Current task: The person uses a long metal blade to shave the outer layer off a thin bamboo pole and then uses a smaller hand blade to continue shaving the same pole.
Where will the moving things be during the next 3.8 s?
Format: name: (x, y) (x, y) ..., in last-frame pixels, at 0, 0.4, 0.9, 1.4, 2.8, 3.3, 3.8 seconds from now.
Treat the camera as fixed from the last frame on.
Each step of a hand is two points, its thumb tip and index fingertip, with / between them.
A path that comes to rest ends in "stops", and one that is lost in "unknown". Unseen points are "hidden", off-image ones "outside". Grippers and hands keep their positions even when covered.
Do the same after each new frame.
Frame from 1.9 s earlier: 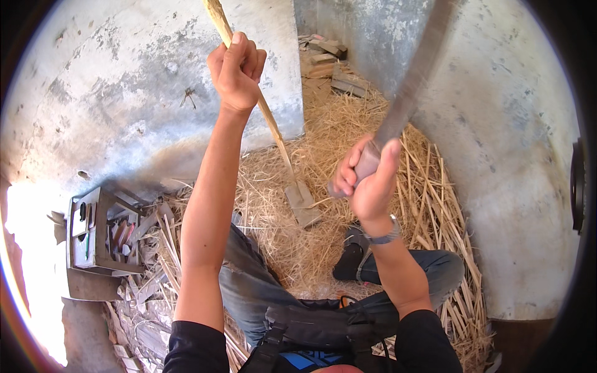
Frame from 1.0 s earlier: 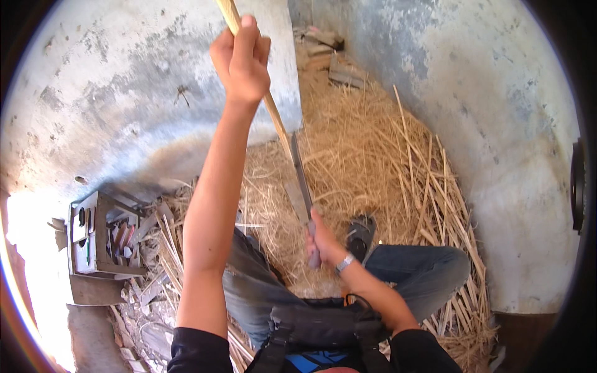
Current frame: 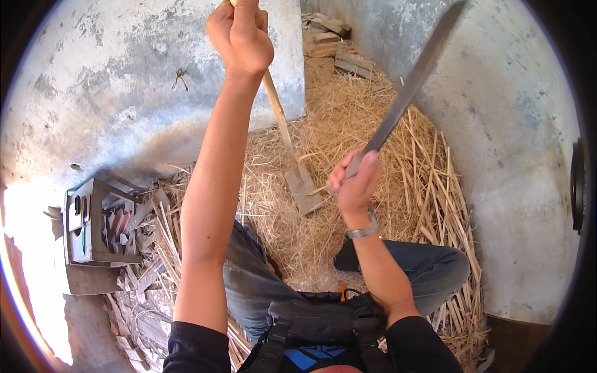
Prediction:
thin bamboo pole: (271, 91) (265, 95) (259, 102) (274, 102) (269, 87) stops
long metal machete: (403, 101) (320, 141) (317, 173) (302, 195) (369, 118) (323, 173) (308, 203)
left hand: outside/(242, 23) outside/(238, 27) (236, 1)/(236, 36) (227, 1)/(250, 41) (250, 78)/(270, 113) (255, 76)/(270, 111) (254, 90)/(269, 123)
right hand: (369, 158)/(342, 174) (327, 174)/(316, 202) (327, 196)/(317, 221) (310, 204)/(308, 229) (365, 159)/(342, 180) (337, 199)/(327, 226) (319, 231)/(317, 252)

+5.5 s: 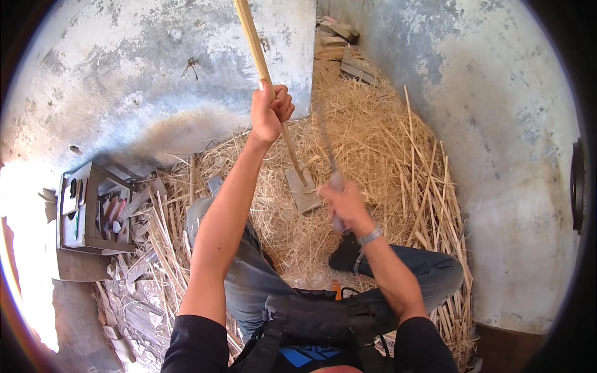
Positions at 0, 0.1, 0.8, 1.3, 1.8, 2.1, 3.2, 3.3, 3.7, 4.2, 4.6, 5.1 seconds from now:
thin bamboo pole: (264, 76) (263, 77) (268, 83) (272, 86) (280, 84) (283, 88) (270, 88) (274, 86) (262, 85) (252, 92) (245, 93) (240, 81)
long metal machete: (329, 154) (371, 115) (346, 138) (310, 197) (312, 202) (355, 116) (309, 206) (316, 179) (312, 220) (321, 234) (331, 181) (313, 204)
left hand: (255, 76)/(268, 107) (251, 78)/(265, 109) (280, 82)/(269, 110) (299, 106)/(273, 111) (298, 105)/(274, 107) (305, 107)/(280, 108) (298, 101)/(274, 107) (296, 101)/(271, 107) (284, 98)/(264, 106) (281, 98)/(258, 107) (266, 102)/(246, 111) (238, 82)/(255, 109)
right hand: (326, 180)/(331, 193) (346, 139)/(349, 150) (328, 191)/(330, 197) (313, 229)/(311, 235) (310, 230)/(313, 235) (321, 165)/(330, 176) (310, 233)/(313, 239) (310, 216)/(315, 222) (309, 247)/(312, 255) (319, 240)/(320, 245) (316, 223)/(319, 227) (306, 244)/(310, 244)

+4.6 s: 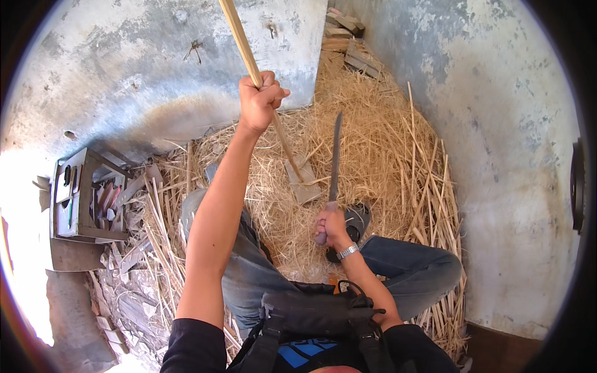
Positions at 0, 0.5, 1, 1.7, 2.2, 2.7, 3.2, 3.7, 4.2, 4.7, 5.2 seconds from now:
thin bamboo pole: (256, 76) (252, 63) (253, 69) (271, 74) (267, 75) (262, 75) (267, 68) (263, 67) (254, 68) (272, 65) (270, 55)
long metal machete: (335, 173) (315, 195) (313, 189) (341, 159) (319, 177) (313, 204) (313, 213) (319, 229) (350, 147) (322, 193) (328, 167)
left hand: (278, 87)/(256, 95) (251, 64)/(266, 93) (257, 71)/(272, 98) (280, 76)/(286, 102) (279, 74)/(285, 99) (270, 77)/(278, 103) (276, 70)/(283, 96) (269, 69)/(281, 96) (255, 70)/(268, 95) (272, 73)/(288, 78) outside
right hand: (318, 215)/(321, 219) (306, 236)/(310, 236) (305, 225)/(311, 228) (325, 210)/(326, 215) (318, 216)/(315, 223) (314, 230)/(311, 242) (314, 234)/(310, 246) (315, 229)/(314, 237) (317, 206)/(321, 210) (305, 234)/(308, 237) (315, 218)/(319, 224)

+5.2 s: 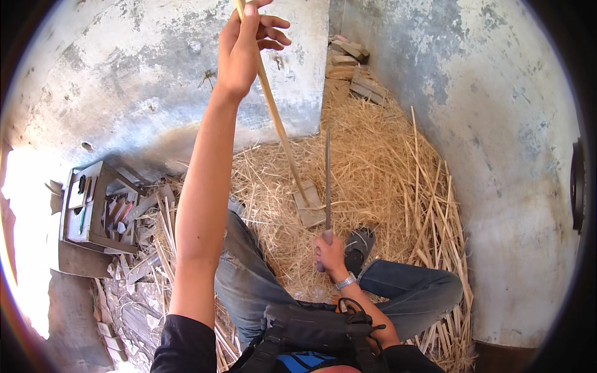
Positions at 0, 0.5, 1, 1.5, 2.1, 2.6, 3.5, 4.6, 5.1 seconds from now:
thin bamboo pole: (267, 91) (294, 114) (289, 113) (285, 114) (286, 107) (307, 118) (288, 116) (297, 116) (287, 111)
long metal machete: (328, 191) (331, 186) (344, 187) (328, 193) (351, 232) (322, 194) (327, 202) (370, 146) (362, 170)
left hand: (255, 8)/(279, 13) outside/(284, 33) outside/(273, 36) outside/(271, 39) outside/(272, 36) outside/(306, 30) (248, 2)/(271, 38) outside/(287, 37) (252, 1)/(273, 36)
right hand: (316, 239)/(320, 245) (355, 216)/(337, 244) (364, 218)/(346, 244) (350, 228)/(339, 261) (359, 241)/(349, 260) (342, 224)/(331, 246) (320, 221)/(316, 231) (347, 206)/(338, 223) (350, 215)/(341, 232)

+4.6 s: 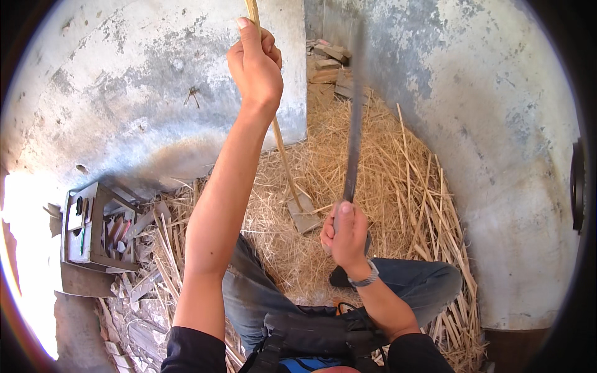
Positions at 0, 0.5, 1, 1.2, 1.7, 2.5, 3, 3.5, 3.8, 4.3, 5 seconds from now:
thin bamboo pole: (276, 127) (267, 123) (270, 125) (281, 115) (284, 126) (276, 128) (289, 129) (282, 126) (273, 129) (275, 123) (261, 126)
long metal machete: (354, 149) (349, 173) (313, 220) (315, 210) (331, 191) (412, 139) (396, 178) (398, 153) (315, 217) (312, 225) (309, 212)
left hand: (238, 17)/(261, 52) (225, 20)/(249, 52) (234, 18)/(255, 52) (266, 27)/(277, 43) (267, 37)/(277, 55) (258, 43)/(267, 60) (274, 39)/(280, 57) (261, 37)/(270, 54) (248, 39)/(259, 53) (253, 35)/(264, 52) (235, 43)/(244, 55)
right hand: (335, 209)/(328, 227) (341, 218)/(334, 236) (317, 246)/(316, 263) (321, 242)/(317, 259) (347, 231)/(335, 252) (395, 213)/(362, 239) (362, 238)/(343, 256) (350, 229)/(332, 240) (333, 225)/(324, 250) (321, 240)/(321, 258) (317, 234)/(314, 253)

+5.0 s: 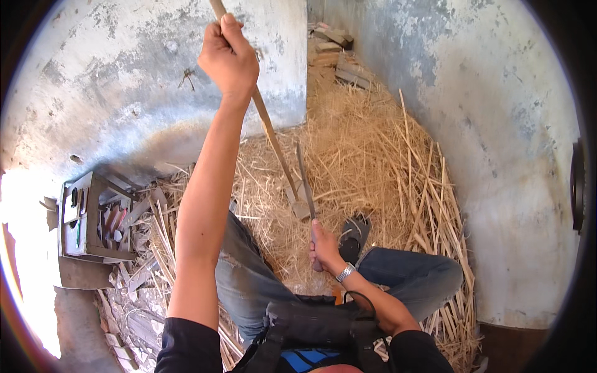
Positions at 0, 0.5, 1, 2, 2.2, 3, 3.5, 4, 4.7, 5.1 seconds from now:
thin bamboo pole: (260, 106) (256, 111) (267, 111) (257, 106) (249, 110) (238, 113) (256, 84) (266, 84) (275, 89) (275, 94)
long metal machete: (309, 198) (308, 220) (312, 237) (314, 172) (314, 176) (322, 185) (321, 190) (321, 194) (313, 200) (315, 200)
left hand: (232, 18)/(242, 32) (217, 22)/(228, 35) (231, 15)/(240, 29) (233, 38)/(236, 76) (221, 48)/(226, 84) (203, 58)/(219, 86) (263, 87)/(271, 100) (275, 93)/(276, 95) (280, 97)/(290, 110) (259, 93)/(282, 112)
right hand: (317, 221)/(314, 240) (313, 240)/(313, 258) (314, 250)/(315, 264) (312, 231)/(320, 230) (311, 234)/(319, 233) (314, 233)/(318, 233) (314, 234)/(316, 237) (313, 237)/(314, 239) (307, 243)/(311, 246) (307, 244)/(310, 247)

